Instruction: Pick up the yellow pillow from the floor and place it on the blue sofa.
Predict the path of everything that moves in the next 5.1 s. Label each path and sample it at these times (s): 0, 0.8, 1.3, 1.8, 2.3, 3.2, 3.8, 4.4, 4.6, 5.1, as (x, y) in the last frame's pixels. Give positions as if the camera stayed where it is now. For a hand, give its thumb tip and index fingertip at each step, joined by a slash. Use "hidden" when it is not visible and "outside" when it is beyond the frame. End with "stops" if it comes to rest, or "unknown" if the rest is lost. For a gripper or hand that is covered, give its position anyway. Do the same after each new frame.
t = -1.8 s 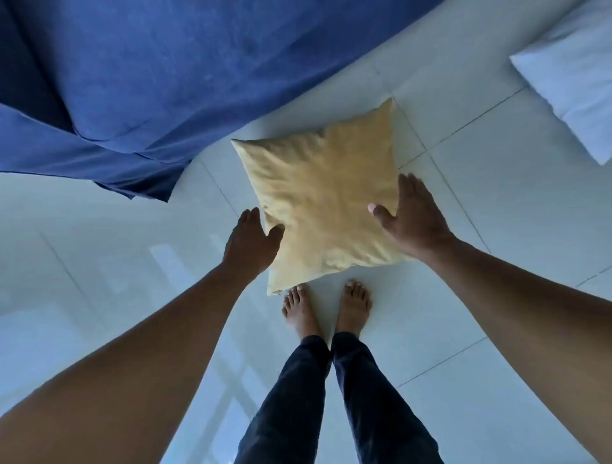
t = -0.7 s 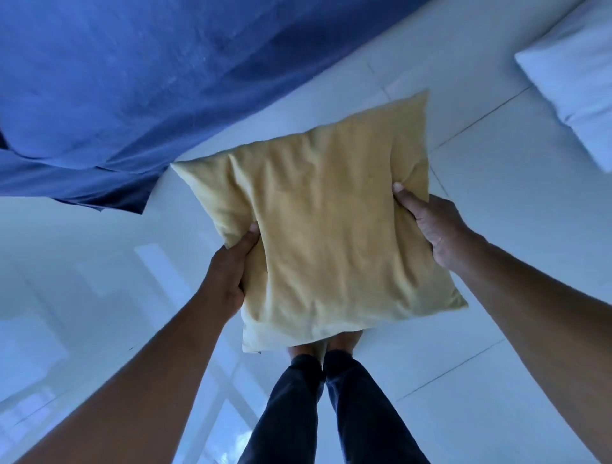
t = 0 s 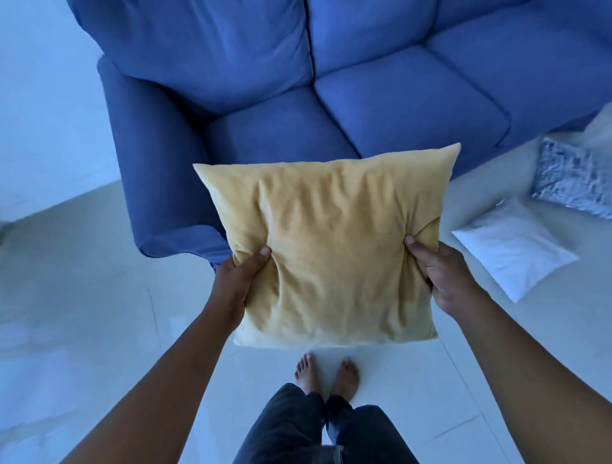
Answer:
yellow pillow: (335, 249) (288, 161) (267, 110) (259, 84) (254, 77) (250, 73) (249, 77) stops
left hand: (271, 252)/(266, 251) (213, 145)/(214, 155) (194, 77)/(193, 91) (204, 46)/(197, 58) (214, 65)/(207, 60) (160, 20)/(165, 30) (150, 20)/(151, 23) (166, 24)/(175, 28) (213, 18)/(220, 32) (342, 24)/(335, 15)
right hand: (403, 238)/(403, 241) (334, 114)/(336, 119) (300, 60)/(300, 61) (289, 34)/(290, 32) (283, 48)/(283, 42) outside outside outside outside/(323, 2) (399, 48)/(434, 39)

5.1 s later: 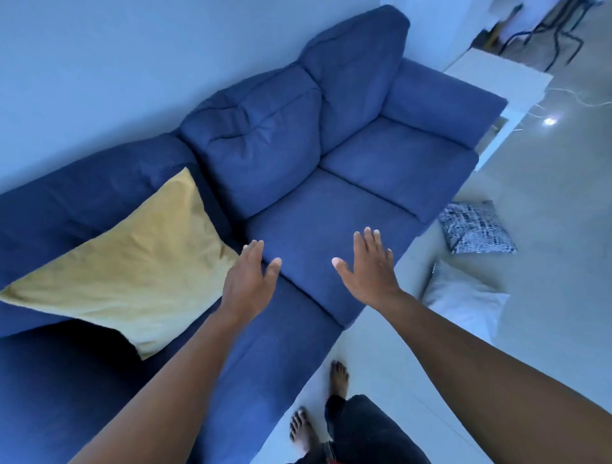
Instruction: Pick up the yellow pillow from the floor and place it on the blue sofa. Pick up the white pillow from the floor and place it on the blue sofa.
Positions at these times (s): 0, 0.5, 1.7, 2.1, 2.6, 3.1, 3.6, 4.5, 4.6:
white pillow: (465, 301) (465, 301) (465, 301) (465, 301) (456, 307) (468, 299) (513, 269) (499, 154) (482, 150)
left hand: (280, 258)/(263, 240) (444, 266)/(427, 236) (515, 236)/(498, 225) (476, 256)/(461, 250) (442, 270)/(430, 275) (452, 274)/(446, 274) (486, 244)/(486, 241) (470, 126)/(459, 135) (447, 124)/(439, 130)
right hand: (343, 258)/(367, 235) (503, 295)/(535, 285) (589, 263)/(609, 266) (527, 279)/(541, 282) (497, 298)/(504, 312) (510, 295)/(510, 301) (574, 265)/(568, 270) (575, 108)/(558, 116) (547, 102)/(534, 110)

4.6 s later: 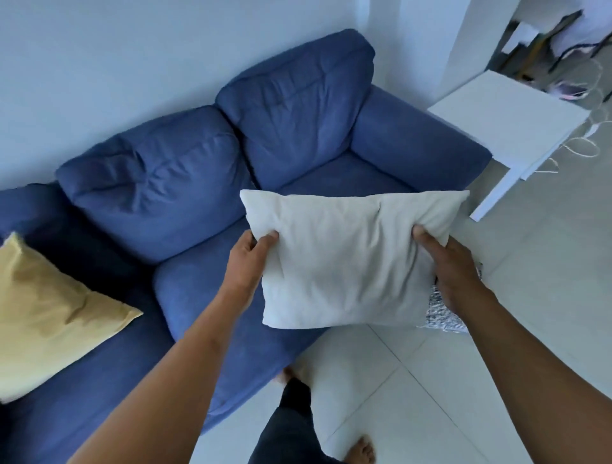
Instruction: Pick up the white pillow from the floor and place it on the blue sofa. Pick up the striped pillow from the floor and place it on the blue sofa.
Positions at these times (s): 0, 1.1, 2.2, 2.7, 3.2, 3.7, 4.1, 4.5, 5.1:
white pillow: (349, 258) (214, 228) (217, 237) (212, 233) (207, 229) stops
left hand: (269, 231)/(270, 233) (118, 202)/(128, 216) (132, 211)/(133, 214) (122, 212)/(124, 213) (121, 227)/(124, 228) (194, 223)/(193, 224) (293, 202)/(286, 188) (428, 235)/(420, 212) (507, 245)/(498, 224)
right hand: (409, 223)/(408, 223) (212, 148)/(215, 160) (216, 174)/(219, 172) (219, 165)/(226, 168) (222, 167)/(229, 167) (266, 193)/(278, 190) (349, 218)/(374, 208) (493, 268)/(526, 266) (558, 270)/(591, 272)

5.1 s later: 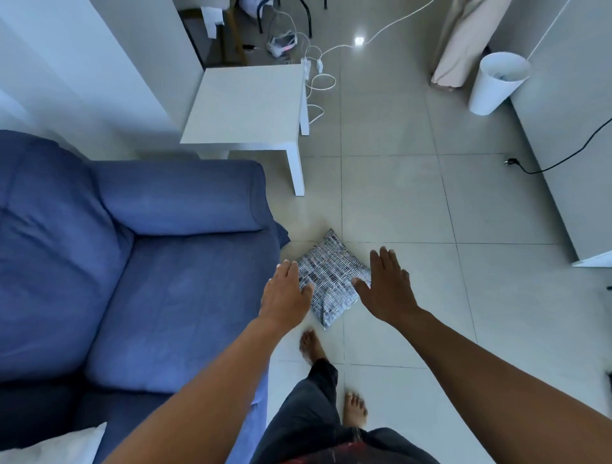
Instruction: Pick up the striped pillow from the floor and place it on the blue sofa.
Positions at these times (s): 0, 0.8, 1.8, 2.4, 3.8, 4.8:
black and white striped pillow: (330, 277) (330, 277) (343, 261) (314, 197) (68, 282) (38, 280)
left hand: (309, 283)/(291, 261) (314, 253)/(305, 245) (318, 251)/(319, 260) (272, 192)/(271, 198) (45, 328)/(37, 337) outside
right hand: (355, 277)/(376, 253) (343, 259)/(355, 250) (361, 247)/(367, 255) (347, 169)/(350, 179) (73, 237)/(77, 232) (17, 231)/(20, 229)

